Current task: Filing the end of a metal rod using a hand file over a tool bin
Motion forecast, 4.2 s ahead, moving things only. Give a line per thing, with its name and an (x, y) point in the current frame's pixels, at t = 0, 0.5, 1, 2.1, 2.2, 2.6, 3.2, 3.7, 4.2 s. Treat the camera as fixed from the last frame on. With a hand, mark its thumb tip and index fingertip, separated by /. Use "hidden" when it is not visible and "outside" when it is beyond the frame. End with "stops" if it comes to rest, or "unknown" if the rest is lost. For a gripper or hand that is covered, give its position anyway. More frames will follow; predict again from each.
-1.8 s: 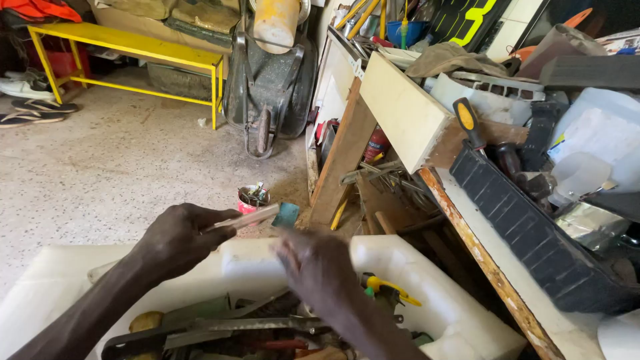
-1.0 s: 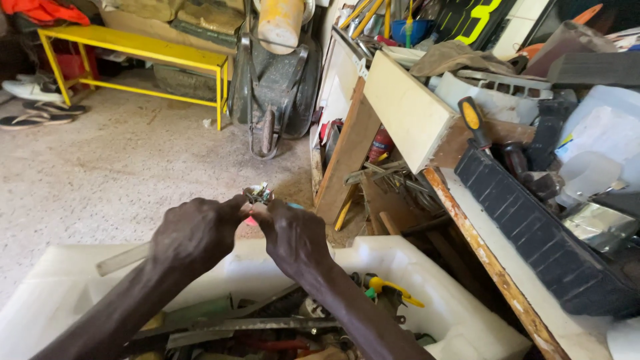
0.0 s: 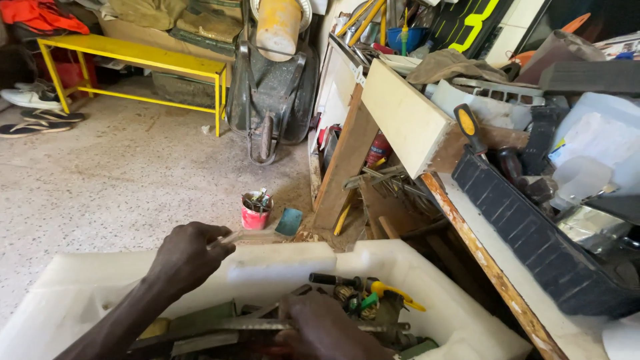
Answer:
translucent plastic tube: (195, 260) (200, 266) (209, 295) (208, 293) stops
long thin metal hacksaw blade: (303, 326) (332, 218) (297, 262) (284, 289) (279, 289) (291, 295) (268, 273) (288, 306) (290, 290)
left hand: (231, 247)/(232, 235) (233, 248)/(235, 253) (249, 276)/(243, 260) (240, 266)/(232, 275) (236, 266)/(228, 275) (235, 264)/(226, 269) (239, 267)/(237, 276) (239, 269)/(233, 277) (239, 270)/(226, 282)
right hand: (283, 338)/(287, 321) (322, 218)/(320, 225) (278, 255)/(251, 213) (274, 279)/(256, 263) (267, 286)/(247, 261) (284, 287)/(261, 269) (257, 271)/(243, 250) (284, 295)/(263, 272) (282, 277)/(260, 255)

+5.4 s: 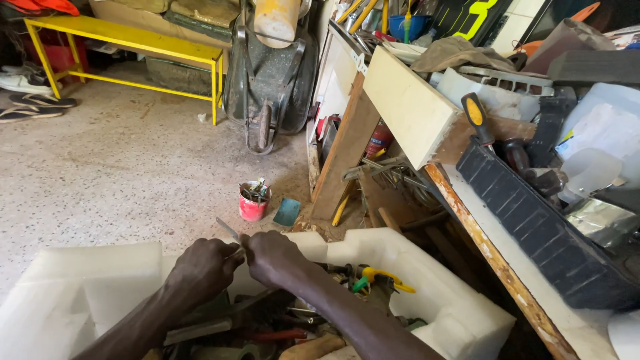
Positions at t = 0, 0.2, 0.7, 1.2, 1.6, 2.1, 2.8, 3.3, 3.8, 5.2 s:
translucent plastic tube: (207, 278) (207, 277) (209, 270) (212, 277) (210, 276) (204, 266) (204, 271) (210, 271) (212, 271) (206, 261)
long thin metal hacksaw blade: (273, 263) (276, 269) (320, 323) (287, 273) (285, 284) (291, 288) (279, 281) (283, 279) (288, 283) (304, 224)
left hand: (239, 256)/(231, 268) (245, 250)/(231, 272) (245, 250)/(244, 250) (244, 257)/(240, 272) (244, 254)/(243, 263) (237, 248)/(236, 249) (230, 258)/(229, 261) (236, 257)/(239, 262) (245, 256)/(247, 258) (247, 246)/(251, 238)
right hand: (240, 241)/(254, 261) (258, 262)/(251, 253) (299, 307)/(286, 291) (269, 259)/(256, 243) (272, 270)/(255, 250) (291, 278)/(261, 254) (255, 263)/(264, 275) (267, 269)/(270, 276) (276, 272)/(256, 253) (288, 211)/(289, 221)

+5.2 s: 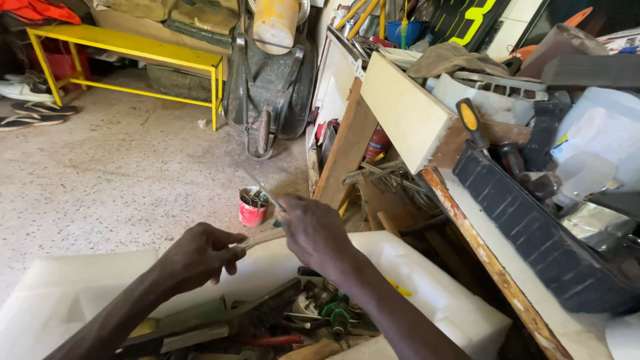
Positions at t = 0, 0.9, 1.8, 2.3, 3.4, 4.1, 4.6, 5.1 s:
translucent plastic tube: (205, 266) (209, 269) (214, 295) (214, 297) stops
long thin metal hacksaw blade: (302, 228) (283, 232) (290, 280) (278, 291) (269, 274) (294, 281) (273, 275) (289, 298)
left hand: (245, 251)/(249, 243) (243, 214)/(251, 223) (235, 260)/(236, 277) (239, 257)/(248, 267) (234, 263)/(237, 273) (237, 260)/(241, 272) (238, 264)/(245, 275) (242, 254)/(245, 271)
right hand: (286, 216)/(286, 225) (268, 198)/(253, 229) (277, 269)/(274, 270) (266, 283)/(252, 264) (258, 255)/(245, 245) (279, 267)/(267, 250) (261, 260)/(248, 252) (276, 279)/(264, 272)

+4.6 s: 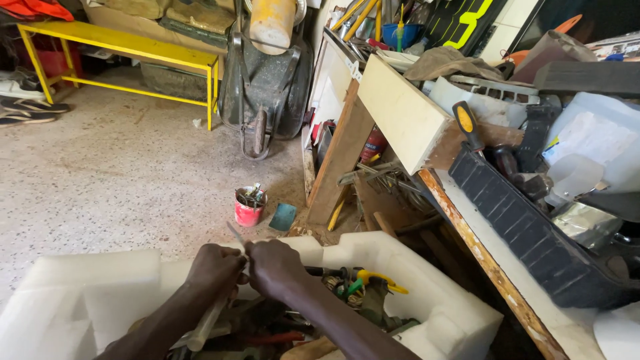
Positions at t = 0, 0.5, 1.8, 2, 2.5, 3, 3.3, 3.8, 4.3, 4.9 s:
long thin metal hacksaw blade: (272, 274) (289, 297) (279, 309) (299, 297) (258, 270) (263, 272) (265, 269) (277, 280) (276, 277) (286, 283)
left hand: (237, 263)/(245, 274) (242, 253)/(245, 270) (228, 255)/(231, 267) (225, 255)/(233, 264) (227, 256)/(237, 267) (237, 247)/(238, 267) (241, 246)/(241, 271) (239, 255)/(242, 270) (252, 247)/(250, 275) (253, 254)/(252, 274)
right hand: (260, 259)/(247, 251) (276, 278)/(264, 271) (253, 333)/(259, 285) (289, 288)/(271, 265) (248, 256)/(237, 250) (253, 263)/(249, 265) (250, 264)/(243, 259) (255, 261)/(254, 257) (251, 253)/(253, 253) (271, 266)/(260, 260)

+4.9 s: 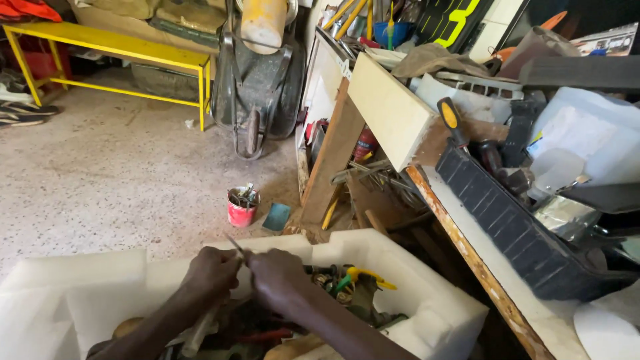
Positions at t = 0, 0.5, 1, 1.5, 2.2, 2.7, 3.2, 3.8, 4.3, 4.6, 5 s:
translucent plastic tube: (213, 305) (208, 303) (190, 274) (186, 271) (209, 253) (204, 257) (189, 261) stops
long thin metal hacksaw blade: (274, 285) (297, 302) (267, 194) (271, 207) (285, 212) (284, 198) (291, 274) (292, 289) (271, 267) (278, 281) (313, 275)
left hand: (241, 255)/(240, 276) (232, 262)/(232, 274) (224, 218)/(231, 240) (231, 205)/(228, 239) (255, 241)/(263, 213) (231, 267)/(242, 248) (223, 265)/(232, 251) (215, 260)/(224, 265) (224, 265)/(237, 253) (227, 262)/(238, 255) (230, 264)/(231, 255)
right hand: (257, 268)/(247, 261) (276, 279)/(263, 257) (251, 192)/(251, 194) (251, 183)/(261, 213) (267, 177)/(266, 206) (266, 184)/(267, 187) (284, 262)/(265, 271) (281, 279)/(255, 254) (252, 265)/(239, 258) (267, 271)/(244, 261) (293, 260)/(272, 242)

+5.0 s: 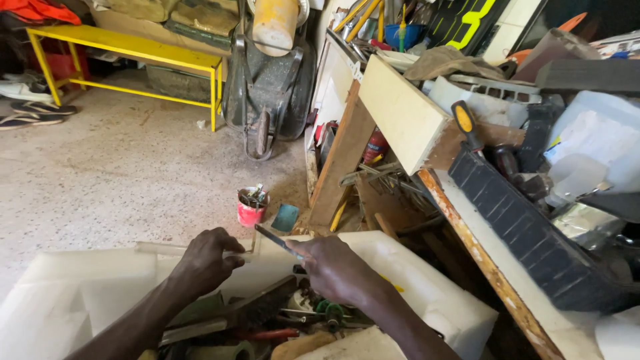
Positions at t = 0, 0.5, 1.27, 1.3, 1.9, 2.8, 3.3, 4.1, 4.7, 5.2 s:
translucent plastic tube: (204, 252) (203, 253) (204, 252) (205, 252) (204, 250) (204, 246) (212, 248) (212, 243) (205, 259) (194, 264)
long thin metal hacksaw blade: (325, 273) (287, 273) (289, 277) (288, 278) (296, 282) (343, 260) (297, 204) (307, 203) (302, 210) (268, 246)
left hand: (242, 261)/(243, 252) (245, 261)/(251, 250) (243, 260)/(248, 252) (242, 259)/(249, 250) (243, 258)/(246, 252) (248, 247)/(246, 239) (241, 211)/(248, 230) (250, 229)/(257, 239) (247, 206)/(245, 237) (244, 244)/(246, 259)
right hand: (306, 258)/(285, 240) (275, 271)/(265, 269) (278, 268)/(251, 250) (276, 267)/(248, 251) (282, 275)/(258, 255) (316, 254)/(316, 217) (283, 190)/(263, 208) (273, 203)/(273, 214) (267, 209)/(283, 235) (266, 248)/(275, 257)

